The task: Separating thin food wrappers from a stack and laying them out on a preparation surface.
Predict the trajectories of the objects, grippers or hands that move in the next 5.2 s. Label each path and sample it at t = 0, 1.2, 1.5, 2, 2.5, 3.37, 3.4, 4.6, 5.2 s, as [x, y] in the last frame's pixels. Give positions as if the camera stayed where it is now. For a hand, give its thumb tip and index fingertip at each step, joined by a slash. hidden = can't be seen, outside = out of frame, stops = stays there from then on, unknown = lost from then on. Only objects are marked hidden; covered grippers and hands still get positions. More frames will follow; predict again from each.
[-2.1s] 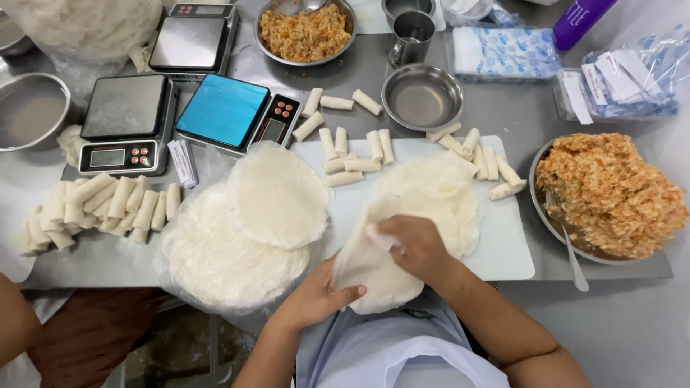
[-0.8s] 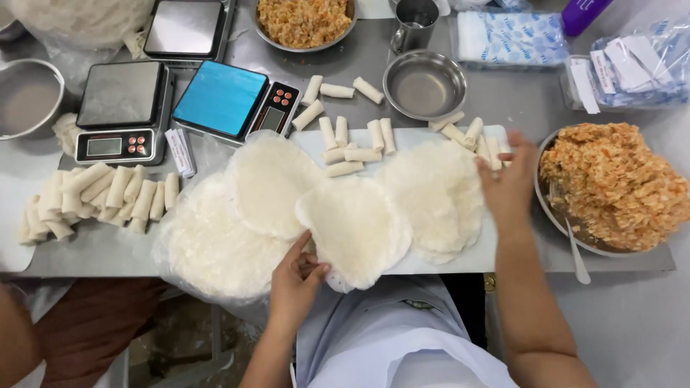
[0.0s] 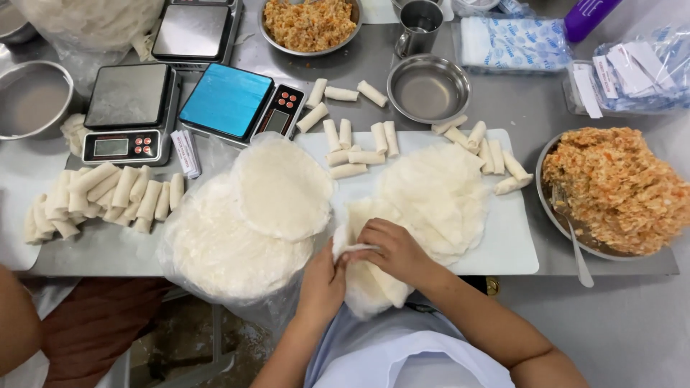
stack of thin round wrappers: [369, 264] [362, 261] [359, 262] [370, 256] [365, 258] [291, 237] [301, 237] [362, 257] [368, 266]
small stack of round wrappers: hidden [401, 253] [398, 244] [388, 251] [375, 235] [301, 182] [298, 189] stops
left hand: [349, 253]/[338, 235] [340, 245]/[337, 231] [343, 241]/[339, 226] [358, 247]/[352, 213] [345, 240]/[345, 217] [268, 265]/[269, 231] [285, 268]/[281, 217] [355, 248]/[346, 225] [354, 242]/[348, 237]
right hand: [351, 253]/[359, 247] [392, 218]/[400, 214] [384, 230]/[393, 201] [380, 238]/[382, 227] [362, 223]/[372, 221] [352, 207]/[346, 172] [348, 214]/[341, 177] [354, 239]/[358, 238] [367, 229]/[371, 209]

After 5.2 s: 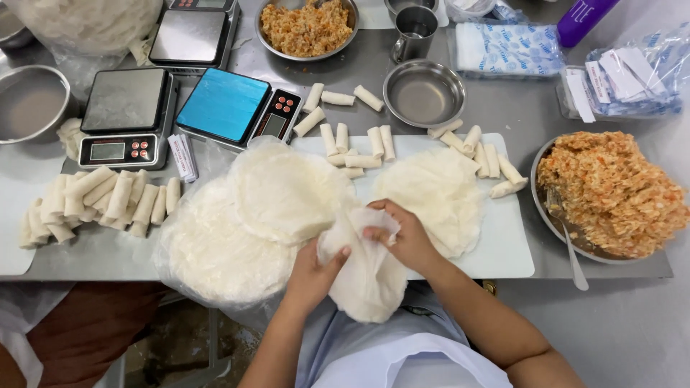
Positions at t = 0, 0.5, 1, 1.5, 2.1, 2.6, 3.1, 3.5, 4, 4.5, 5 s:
stack of thin round wrappers: [364, 267] [377, 261] [363, 246] [384, 258] [383, 247] [395, 251] [392, 217] [375, 207] [356, 210] [344, 229] [335, 221]
thin round wrapper: [372, 232] [390, 218] [379, 233] [394, 226] [400, 224] [410, 229] [512, 244] [462, 199] [433, 191] [424, 202] [429, 202]
left hand: [351, 243]/[345, 239] [347, 241]/[355, 233] [354, 260]/[356, 257] [337, 266]/[362, 225] [352, 237]/[367, 223] [358, 229]/[374, 224] [342, 228]/[350, 215] [333, 212]/[336, 198] [322, 217]/[325, 201] [322, 220]/[317, 207] [330, 270]/[297, 242]
right hand: [364, 231]/[368, 211] [407, 217]/[411, 209] [378, 232]/[398, 235] [404, 212]/[414, 218] [399, 218]/[415, 212] [423, 210]/[438, 214] [545, 246]/[546, 233] [480, 172]/[481, 161] [384, 232]/[386, 231] [428, 208]/[436, 196] [354, 254]/[351, 244]

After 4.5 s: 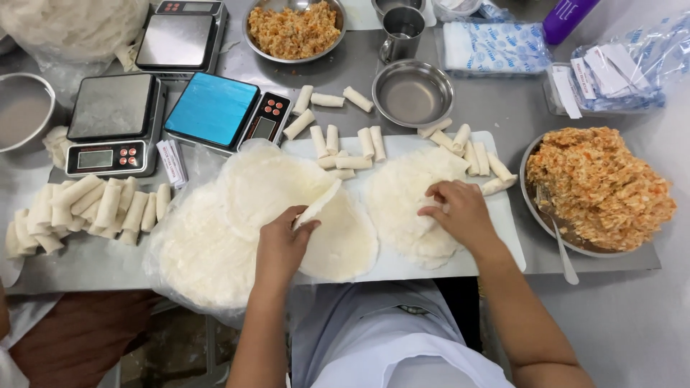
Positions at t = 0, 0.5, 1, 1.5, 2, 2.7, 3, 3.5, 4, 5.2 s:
stack of thin round wrappers: [336, 232] [327, 224] [345, 230] [344, 234] [344, 236] [346, 239] [345, 241] [343, 243] [354, 253] [366, 276]
thin round wrapper: hidden hidden hidden hidden hidden hidden hidden hidden [351, 256] [368, 265]
left hand: [315, 224]/[309, 211] [324, 274]/[290, 247] [333, 278]/[325, 269] [342, 281]/[336, 278] [340, 281]/[333, 271] [339, 278]/[331, 270] [333, 279]/[329, 276] [328, 286]/[336, 269] [333, 272]/[339, 256] [335, 264]/[340, 242]
right hand: [420, 209]/[428, 196] [347, 257]/[345, 247] [341, 278]/[340, 273] [352, 272]/[351, 271] [345, 273]/[345, 275] [342, 276]/[342, 281] [347, 267]/[352, 273] [349, 259]/[363, 265] [350, 255]/[359, 255] [361, 248]/[366, 248]

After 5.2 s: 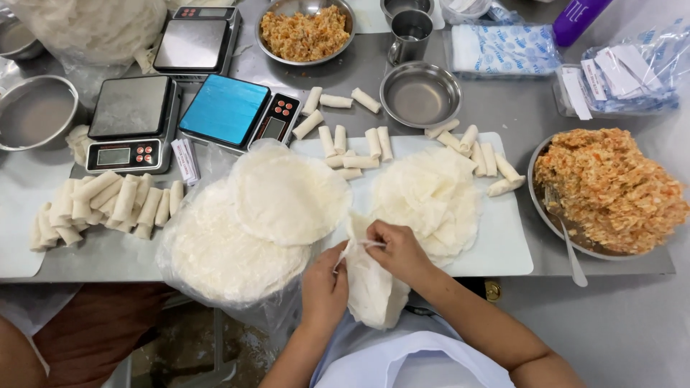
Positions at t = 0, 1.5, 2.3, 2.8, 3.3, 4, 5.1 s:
stack of thin round wrappers: [372, 275] [377, 267] [370, 284] [389, 267] [385, 271] [301, 249] [353, 227]
thin round wrapper: [374, 264] [384, 256] [406, 254] [395, 258] [397, 239] [497, 187] [425, 201]
left hand: [341, 262]/[347, 241] [348, 250]/[364, 237] [346, 253]/[357, 240] [376, 258]/[376, 264] [359, 254]/[369, 256] [280, 242]/[283, 237] [333, 249]/[349, 241]
right hand: [367, 247]/[373, 247] [407, 247]/[382, 235] [417, 240]/[419, 229] [392, 252]/[385, 237] [407, 221]/[413, 229] [505, 174]/[490, 157] [369, 244]/[373, 246]

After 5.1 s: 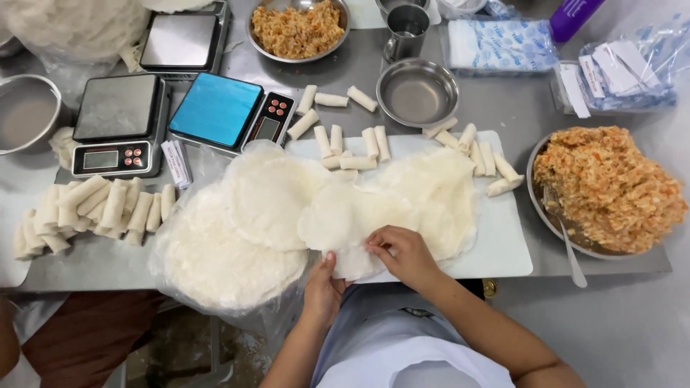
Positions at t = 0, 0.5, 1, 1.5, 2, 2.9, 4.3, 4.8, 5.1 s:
stack of thin round wrappers: [350, 228] [353, 248] [346, 248] [356, 265] [371, 283] [394, 242] [360, 230] [359, 240] [362, 256]
thin round wrapper: hidden hidden hidden [356, 275] [370, 259] [499, 223] [421, 201] stops
left hand: [330, 251]/[346, 243] [357, 276]/[355, 262] [352, 272]/[348, 263] [348, 264]/[343, 260] [352, 261]/[344, 244] [342, 226]/[347, 236] [354, 271]/[344, 253] [342, 277]/[348, 256] [340, 280]/[347, 254]
right hand: [368, 247]/[372, 249] [375, 226]/[377, 224] [362, 254]/[356, 253] [355, 260]/[353, 252] [369, 241]/[373, 236] [538, 194]/[553, 198] [362, 271]/[364, 271] [368, 249]/[380, 256] [388, 233]/[366, 236]

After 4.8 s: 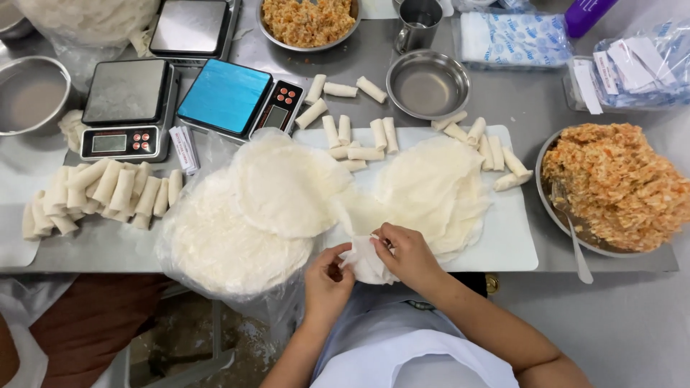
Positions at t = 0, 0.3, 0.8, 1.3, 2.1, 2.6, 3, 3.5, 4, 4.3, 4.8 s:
stack of thin round wrappers: [364, 232] [367, 247] [377, 271] [384, 270] [403, 262] [405, 235] [385, 222] [376, 227] [367, 233] [370, 236] [376, 254]
thin round wrapper: [369, 257] [373, 256] [377, 262] [382, 252] [423, 238] [485, 225] [549, 189] [430, 189] stops
left hand: [346, 268]/[353, 247] [345, 271]/[352, 246] [344, 262]/[348, 244] [354, 251]/[365, 239] [372, 239]/[392, 231] [356, 220]/[370, 228] [347, 207]/[345, 221] [361, 257]/[355, 248] [358, 264]/[362, 248] [351, 265]/[356, 237] [358, 250]/[355, 223]
right hand: [374, 240]/[386, 248] [393, 226]/[372, 228] [369, 248]/[372, 244] [382, 238]/[383, 227] [434, 219]/[437, 212] [521, 206]/[528, 210] [566, 173]/[563, 164] [391, 235]/[393, 230] [400, 252]/[390, 245] [396, 244]/[374, 232] [381, 240]/[367, 227]

